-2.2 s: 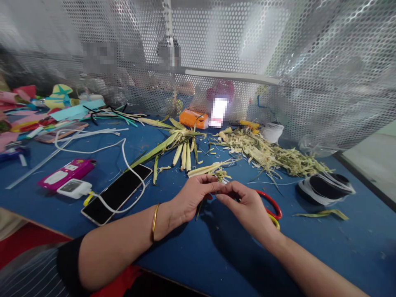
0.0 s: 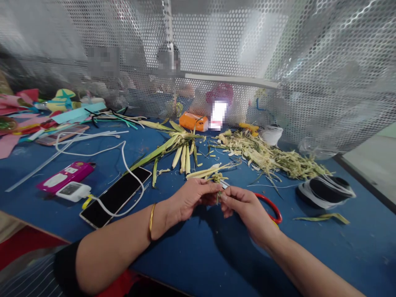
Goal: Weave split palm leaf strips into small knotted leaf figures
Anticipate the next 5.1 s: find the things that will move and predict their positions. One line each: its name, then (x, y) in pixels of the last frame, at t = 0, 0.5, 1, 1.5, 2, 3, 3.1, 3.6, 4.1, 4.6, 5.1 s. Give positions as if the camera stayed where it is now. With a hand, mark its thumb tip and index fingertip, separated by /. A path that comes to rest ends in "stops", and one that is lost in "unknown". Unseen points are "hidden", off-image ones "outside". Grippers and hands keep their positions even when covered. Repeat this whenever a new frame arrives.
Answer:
small knotted leaf figure: (218, 188) (222, 183) (226, 191) hidden hidden hidden hidden hidden hidden hidden hidden
yellow-green palm leaf strip: hidden hidden hidden hidden (204, 184) (202, 187) (202, 187) (205, 180) (223, 174) (236, 169) (252, 163)
pale cream palm leaf: (206, 172) (206, 172) (206, 172) (206, 172) (206, 172) (214, 157) (211, 155) (198, 161) stops
left hand: (226, 186)/(221, 194) (232, 189)/(224, 197) (233, 206)/(224, 209) (220, 184)/(219, 183) (208, 169)/(209, 170) (197, 169)/(198, 171) (196, 167)/(197, 169) (208, 183)/(200, 182) (212, 183)/(210, 184) (208, 178)/(211, 182) (250, 175)/(248, 172)
right hand: (218, 194)/(225, 205) (226, 188)/(226, 188) (227, 187)/(229, 195) (277, 156)/(274, 164) (239, 190)/(241, 188) (235, 195)/(245, 195) (236, 190)/(243, 191) (233, 192)/(237, 195) (237, 184)/(234, 176) (272, 169)/(267, 173) (252, 170)/(243, 180)

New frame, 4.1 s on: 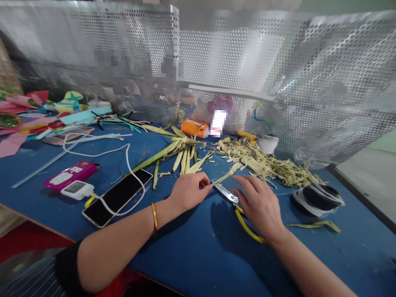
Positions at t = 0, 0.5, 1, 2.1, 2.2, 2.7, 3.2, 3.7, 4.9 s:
yellow-green palm leaf strip: (222, 178) (234, 174) (248, 168) (237, 170) (246, 166) (261, 157) (225, 173) stops
left hand: (211, 187)/(209, 188) (207, 182)/(210, 186) (246, 179)/(245, 177) (235, 168)/(233, 177) (235, 165)/(233, 174) (250, 156)/(253, 154) (233, 168)/(225, 173) (231, 169)/(218, 171) (221, 165)/(216, 171)
right hand: (235, 188)/(232, 181) (268, 175)/(263, 180) (248, 175)/(240, 185) (247, 182)/(249, 191) (254, 178)/(255, 187) (257, 172)/(249, 174) (237, 186)/(244, 200) (241, 182)/(244, 193) (244, 180)/(244, 191)

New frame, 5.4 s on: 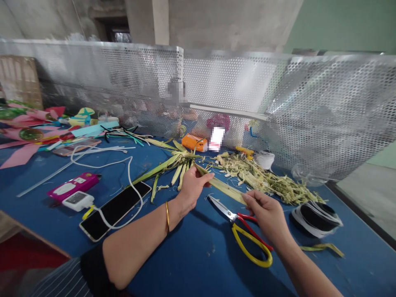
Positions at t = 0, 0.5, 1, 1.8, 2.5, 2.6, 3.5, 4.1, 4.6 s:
red and yellow scissors: (241, 227) (241, 227) (241, 227) (241, 227) (241, 209) (242, 204) (242, 213) (245, 207) (250, 205)
yellow-green palm leaf strip: (220, 185) (215, 186) (219, 183) (227, 196) (209, 171) (209, 170) (218, 181) (206, 181) (203, 183)
left hand: (214, 173)/(206, 174) (206, 166)/(199, 171) (205, 166)/(198, 170) (226, 196)/(224, 200) (210, 173)/(208, 178) (210, 173)/(208, 177) (217, 183)/(217, 186) (213, 175)/(211, 179) (212, 174)/(212, 177)
right hand: (242, 194)/(244, 204) (231, 200)/(236, 212) (242, 193)/(243, 201) (247, 196)/(241, 193) (241, 216)/(235, 198) (237, 212)/(235, 197) (231, 216)/(230, 203) (233, 209)/(234, 203) (243, 204)/(244, 203)

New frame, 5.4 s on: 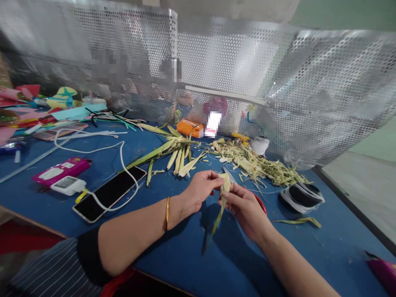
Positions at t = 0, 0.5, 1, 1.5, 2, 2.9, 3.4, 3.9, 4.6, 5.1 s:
yellow-green palm leaf strip: (222, 205) (228, 208) (228, 205) (226, 209) (226, 212) (225, 205) (226, 202) (211, 179) (224, 179) (220, 185)
yellow-green palm leaf strip: hidden hidden hidden hidden hidden hidden hidden (247, 197) (232, 178) (222, 182)
left hand: (226, 180)/(221, 183) (220, 175)/(217, 177) (230, 187)/(225, 189) (237, 186)/(229, 193) (236, 186)/(231, 193) (232, 188)/(226, 193) (231, 187)/(227, 191) (216, 172)/(211, 177) (235, 187)/(227, 188) (219, 172)/(215, 179)
right hand: (221, 192)/(223, 194) (222, 193)/(228, 199) (224, 192)/(228, 195) (227, 190)/(229, 196) (228, 191)/(228, 194) (228, 189)/(231, 199) (231, 189)/(234, 196) (262, 179)/(270, 183) (230, 186)/(230, 196) (223, 192)/(228, 207)

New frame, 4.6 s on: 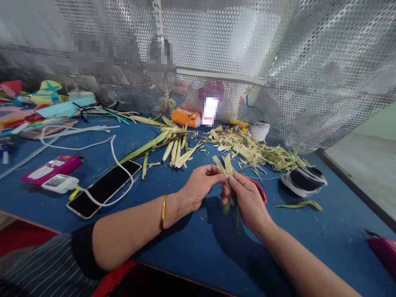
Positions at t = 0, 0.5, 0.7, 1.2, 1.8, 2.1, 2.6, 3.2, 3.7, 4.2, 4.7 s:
yellow-green palm leaf strip: (221, 168) (214, 174) (212, 176) (223, 179) (226, 178) (227, 181) (215, 191) (204, 195) (203, 194) (198, 206) (198, 206)
yellow-green palm leaf strip: (229, 167) (217, 171) (215, 172) hidden hidden hidden (214, 188) (203, 191) (202, 190) (193, 202) (198, 200)
pale cream palm leaf: (186, 156) (186, 156) (186, 156) (186, 156) (186, 156) (186, 156) (186, 156) (186, 156) (186, 156) (192, 153) (230, 172)
left hand: (232, 175)/(224, 177) (215, 161)/(210, 169) (211, 160)/(207, 168) (230, 179)/(229, 171) (222, 178)/(218, 189) (221, 180)/(216, 191) (204, 191)/(195, 204) (182, 195)/(169, 205) (180, 194)/(168, 206) (185, 160)/(179, 164) (213, 181)/(211, 183)
right hand: (226, 174)/(226, 185) (220, 181)/(226, 196) (222, 182)/(230, 197) (230, 184)/(234, 195) (239, 179)/(250, 191) (242, 178)/(255, 190) (232, 187)/(242, 197) (227, 191)/(239, 201) (233, 187)/(243, 198) (227, 194)/(233, 196) (234, 167)/(236, 175)

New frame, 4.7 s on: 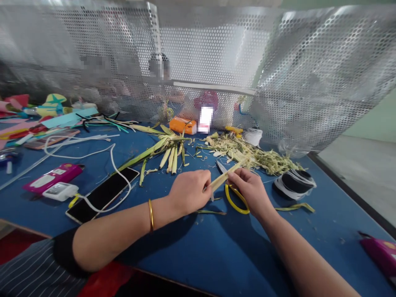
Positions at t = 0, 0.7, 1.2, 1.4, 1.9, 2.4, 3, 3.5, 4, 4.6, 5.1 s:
pale cream palm leaf: (224, 177) (220, 190) (227, 196) (228, 193) (227, 194) (243, 175) (268, 172) (248, 172) (231, 165) (229, 165) (222, 158)
narrow pale palm leaf strip: hidden hidden hidden hidden hidden (219, 173) (200, 159) (190, 151) stops
left hand: (208, 186)/(205, 188) (227, 172)/(227, 174) (228, 175)/(225, 178) (224, 173)/(223, 176) (221, 172)/(221, 173) (213, 165)/(212, 167) (194, 151)/(194, 151) (198, 146)/(195, 142) (228, 175)/(225, 178) (220, 173)/(216, 175) (219, 167)/(213, 169)
right hand: (227, 172)/(230, 180) (223, 177)/(225, 187) (229, 172)/(230, 180) (232, 170)/(234, 179) (227, 175)/(231, 180) (249, 168)/(250, 173) (281, 161)/(283, 166) (258, 160)/(259, 166) (226, 175)/(229, 178) (272, 158)/(274, 164) (259, 167)/(259, 171)

